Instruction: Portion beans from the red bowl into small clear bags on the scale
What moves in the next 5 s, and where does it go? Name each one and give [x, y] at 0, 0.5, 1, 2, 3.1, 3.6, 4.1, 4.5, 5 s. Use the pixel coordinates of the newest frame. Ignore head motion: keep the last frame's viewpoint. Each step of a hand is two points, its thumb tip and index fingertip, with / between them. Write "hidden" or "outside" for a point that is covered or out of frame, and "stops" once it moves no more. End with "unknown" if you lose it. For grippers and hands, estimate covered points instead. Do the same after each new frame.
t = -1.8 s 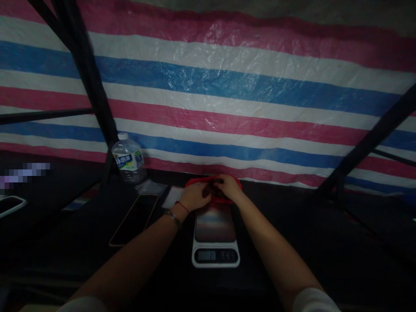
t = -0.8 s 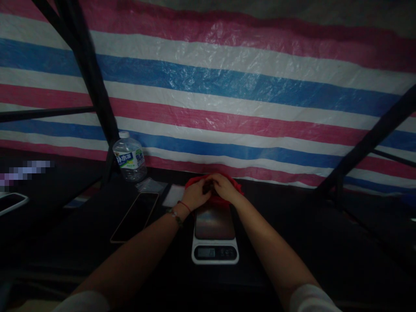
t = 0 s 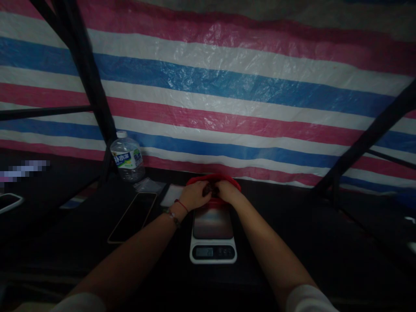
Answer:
right hand: [216, 191]/[211, 191] [212, 181]/[209, 179] [209, 183]/[206, 180] [214, 182]/[208, 179] stops

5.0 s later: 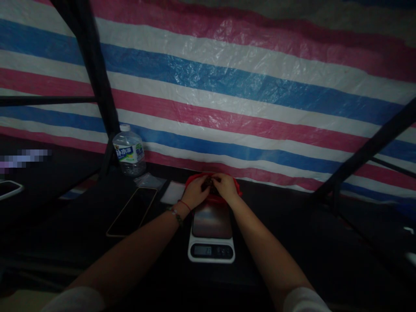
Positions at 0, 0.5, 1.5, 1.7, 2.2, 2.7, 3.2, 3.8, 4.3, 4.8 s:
small clear measuring cup: [206, 185] [206, 184] [206, 183] [207, 183] [213, 201] [219, 213] stops
small clear plastic bag: hidden hidden hidden hidden hidden hidden [177, 194] [178, 189] [211, 189] [216, 196]
left hand: [208, 187]/[210, 176] [208, 187]/[209, 177] [207, 186]/[208, 174] [207, 186]/[208, 174] [215, 211]/[225, 190] [206, 185]/[206, 188] [188, 186]/[177, 186] [186, 179]/[177, 176] [211, 196]/[216, 178] [219, 203]/[226, 188]
right hand: [214, 179]/[209, 178] [212, 178]/[208, 178] [213, 179]/[209, 179] [216, 176]/[210, 172] [252, 181]/[246, 179] [246, 188]/[238, 185] [233, 193]/[224, 191] [231, 195]/[222, 192] [224, 192]/[221, 192] [218, 194]/[215, 194]

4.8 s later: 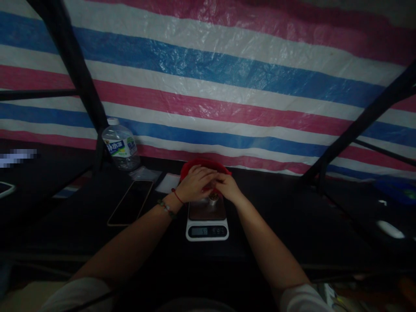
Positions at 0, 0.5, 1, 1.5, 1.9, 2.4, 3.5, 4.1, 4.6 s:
small clear measuring cup: [213, 198] [213, 198] [214, 193] [215, 177] [211, 178] [210, 174] [208, 200] [205, 199] [198, 176]
small clear plastic bag: [209, 184] [204, 178] [202, 178] [202, 180] [201, 180] [202, 177] [196, 174] hidden hidden
left hand: [212, 190]/[218, 175] [207, 184]/[209, 170] [207, 185]/[206, 169] [208, 187]/[207, 175] [210, 188]/[208, 175] [207, 184]/[206, 173] [199, 178]/[200, 168] [204, 207]/[207, 200] [199, 179]/[197, 177]
right hand: [211, 182]/[208, 182] [218, 179]/[213, 173] [214, 199]/[209, 189] [213, 184]/[214, 170] [210, 183]/[206, 176] [212, 178]/[204, 169] [203, 182]/[197, 176] [207, 176]/[201, 176] [202, 170]/[196, 167]

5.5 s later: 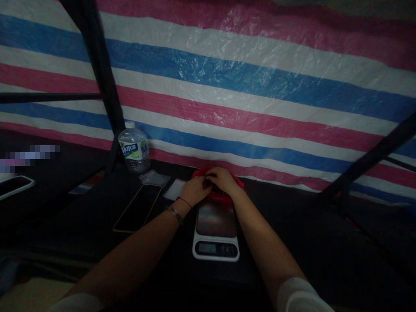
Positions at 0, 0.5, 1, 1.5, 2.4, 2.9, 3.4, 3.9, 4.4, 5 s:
right hand: [208, 177]/[204, 177] [209, 188]/[204, 184] [214, 187]/[210, 186] [211, 179]/[205, 178] [215, 177]/[207, 176] [215, 186]/[211, 186] [209, 178]/[204, 176] [210, 180]/[204, 180] [211, 177]/[205, 176] [213, 178]/[206, 177]

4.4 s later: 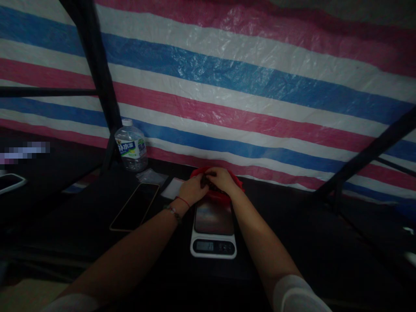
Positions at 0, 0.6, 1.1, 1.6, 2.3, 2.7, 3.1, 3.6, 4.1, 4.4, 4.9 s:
small clear measuring cup: [204, 182] [204, 181] [204, 180] [204, 178] [214, 200] [211, 209] [211, 209] [211, 209] [211, 207] [214, 188] [219, 181]
small clear plastic bag: hidden hidden hidden hidden [197, 177] [198, 177] [202, 179] [206, 181] [199, 176] stops
left hand: [207, 185]/[205, 178] [207, 185]/[206, 173] [207, 184]/[206, 173] [207, 182]/[205, 174] [201, 178]/[200, 167] [204, 179]/[201, 165] [210, 189]/[213, 170] [210, 190]/[212, 171] [206, 180]/[202, 172] [202, 177]/[199, 170] [202, 177]/[199, 170]
right hand: [209, 176]/[203, 175] [211, 177]/[204, 175] [210, 176]/[205, 173] [211, 174]/[206, 171] [216, 209]/[210, 202] [211, 184]/[205, 182] [207, 186]/[202, 186] [205, 188]/[204, 185] [217, 210]/[208, 197] [213, 193]/[208, 191] [218, 187]/[214, 180]

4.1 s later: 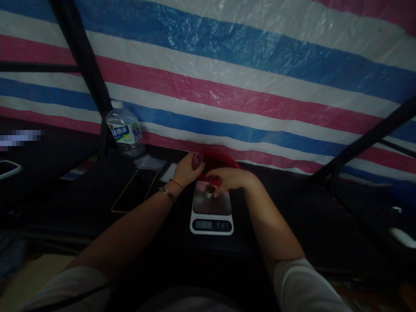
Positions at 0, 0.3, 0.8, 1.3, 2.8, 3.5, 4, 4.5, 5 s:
small clear measuring cup: [209, 191] [212, 172] [217, 166] [218, 166] [217, 165] [213, 176] [212, 188] stops
right hand: [215, 193]/[206, 181] [211, 177]/[206, 175] [216, 172]/[212, 165] [216, 172]/[212, 162] [216, 170]/[210, 164] [214, 185]/[209, 178] [223, 179]/[219, 182] [226, 174]/[220, 178] [226, 173]/[219, 171]

